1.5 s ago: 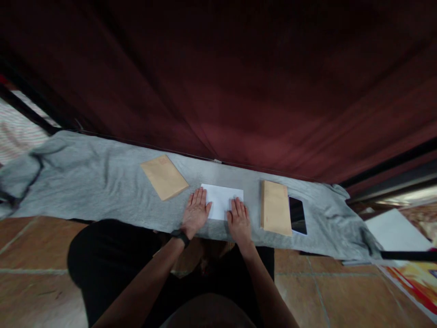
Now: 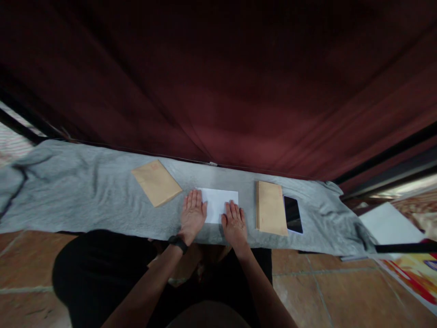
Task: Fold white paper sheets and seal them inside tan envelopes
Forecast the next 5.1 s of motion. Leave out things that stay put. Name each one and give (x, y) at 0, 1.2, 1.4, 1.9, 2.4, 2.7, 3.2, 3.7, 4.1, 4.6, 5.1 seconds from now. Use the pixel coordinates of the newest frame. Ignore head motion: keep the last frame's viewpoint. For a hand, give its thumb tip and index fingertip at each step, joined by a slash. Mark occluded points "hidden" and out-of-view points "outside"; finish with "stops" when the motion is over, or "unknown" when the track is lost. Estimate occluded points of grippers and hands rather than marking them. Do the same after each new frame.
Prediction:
folded white paper sheet: (216, 206) (214, 205) (215, 204) (221, 192) (217, 203) stops
left hand: (207, 205)/(202, 192) (194, 220)/(207, 215) (197, 217)/(206, 213) (198, 205)/(195, 198) (198, 206)/(196, 189) (197, 207)/(195, 191) (214, 209)/(216, 197) (203, 204)/(199, 193) (221, 208)/(219, 195) (211, 210)/(206, 197) (210, 211)/(206, 198)
right hand: (225, 217)/(227, 204) (225, 216)/(227, 205) (216, 220)/(219, 205) (235, 198)/(229, 192) (240, 213)/(242, 208) (237, 213)/(239, 202) (214, 205)/(216, 194) (228, 204)/(233, 193) (229, 204)/(234, 193) (229, 204)/(234, 193) (219, 202)/(221, 191)

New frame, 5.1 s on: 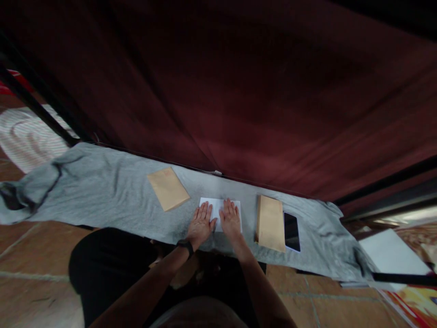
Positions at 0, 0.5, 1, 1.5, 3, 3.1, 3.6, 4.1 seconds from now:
left hand: (214, 220)/(211, 207) (214, 219)/(212, 207) (222, 216)/(221, 204) (214, 216)/(211, 203) (233, 233)/(233, 217) (230, 234)/(228, 217) (212, 223)/(209, 208) (222, 215)/(220, 202)
right hand: (223, 212)/(225, 202) (225, 213)/(229, 203) (228, 214)/(232, 203) (233, 214)/(239, 205) (236, 223)/(241, 212) stops

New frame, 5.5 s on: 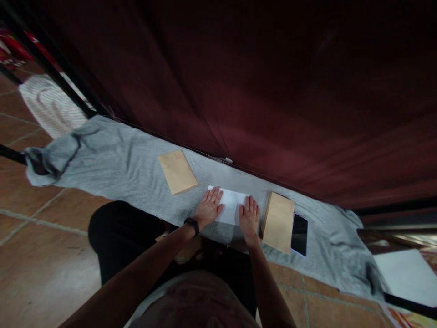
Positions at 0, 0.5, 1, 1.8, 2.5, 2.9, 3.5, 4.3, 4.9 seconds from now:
left hand: (223, 206)/(222, 193) (222, 209)/(226, 200) (215, 219)/(219, 206) (206, 211)/(210, 202) (222, 205)/(224, 194) (202, 232)/(218, 222) (210, 223)/(212, 221) (213, 222)/(218, 215) (213, 213)/(212, 215)
right hand: (242, 207)/(247, 198) (246, 212)/(246, 207) unknown

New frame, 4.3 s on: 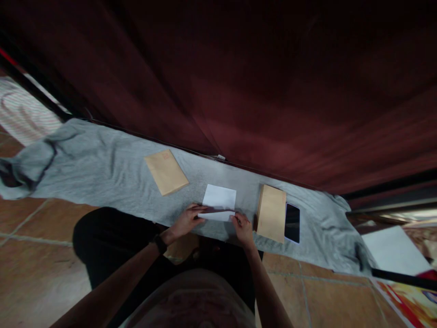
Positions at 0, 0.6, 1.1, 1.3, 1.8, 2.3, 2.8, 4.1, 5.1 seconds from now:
left hand: (206, 220)/(211, 212) (205, 211)/(205, 212) (205, 205)/(204, 208) (206, 205)/(203, 207) (206, 199)/(202, 203) (207, 196)/(202, 200) (207, 195)/(202, 199) (224, 206)/(222, 193) (217, 206)/(217, 192)
right hand: (233, 217)/(231, 218) (233, 215)/(231, 216) (233, 209)/(233, 210) (232, 207)/(234, 209) (232, 202)/(235, 205) (232, 199)/(237, 202) (233, 198)/(237, 201) (221, 205)/(221, 192) (220, 210)/(222, 199)

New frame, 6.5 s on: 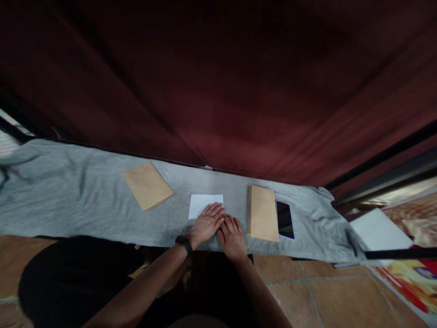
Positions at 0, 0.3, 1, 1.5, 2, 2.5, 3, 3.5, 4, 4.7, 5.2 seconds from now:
left hand: (220, 219)/(224, 209) (219, 211)/(222, 201) (210, 230)/(216, 218) (210, 232)/(216, 219) (213, 232)/(217, 220) (210, 232)/(212, 217) (204, 229)/(198, 211) (209, 218)/(209, 204) (206, 216)/(203, 199) (202, 214)/(196, 199) unknown
right hand: (220, 232)/(219, 220) (220, 230)/(219, 218) (221, 227)/(221, 216) (217, 216)/(217, 203) (217, 205)/(218, 194) (210, 211)/(210, 199) (218, 209)/(218, 197) (217, 209)/(218, 197) (222, 208)/(225, 197) (217, 212)/(220, 200) (218, 212)/(220, 200)

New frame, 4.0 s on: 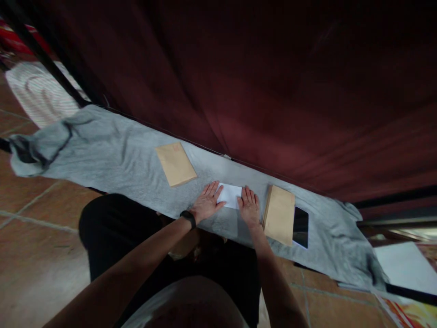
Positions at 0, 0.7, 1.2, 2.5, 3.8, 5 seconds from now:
right hand: (240, 199)/(244, 189) (235, 202)/(239, 191) (235, 202)/(240, 191) (240, 206)/(241, 203) (225, 204)/(220, 195) (232, 208)/(232, 196)

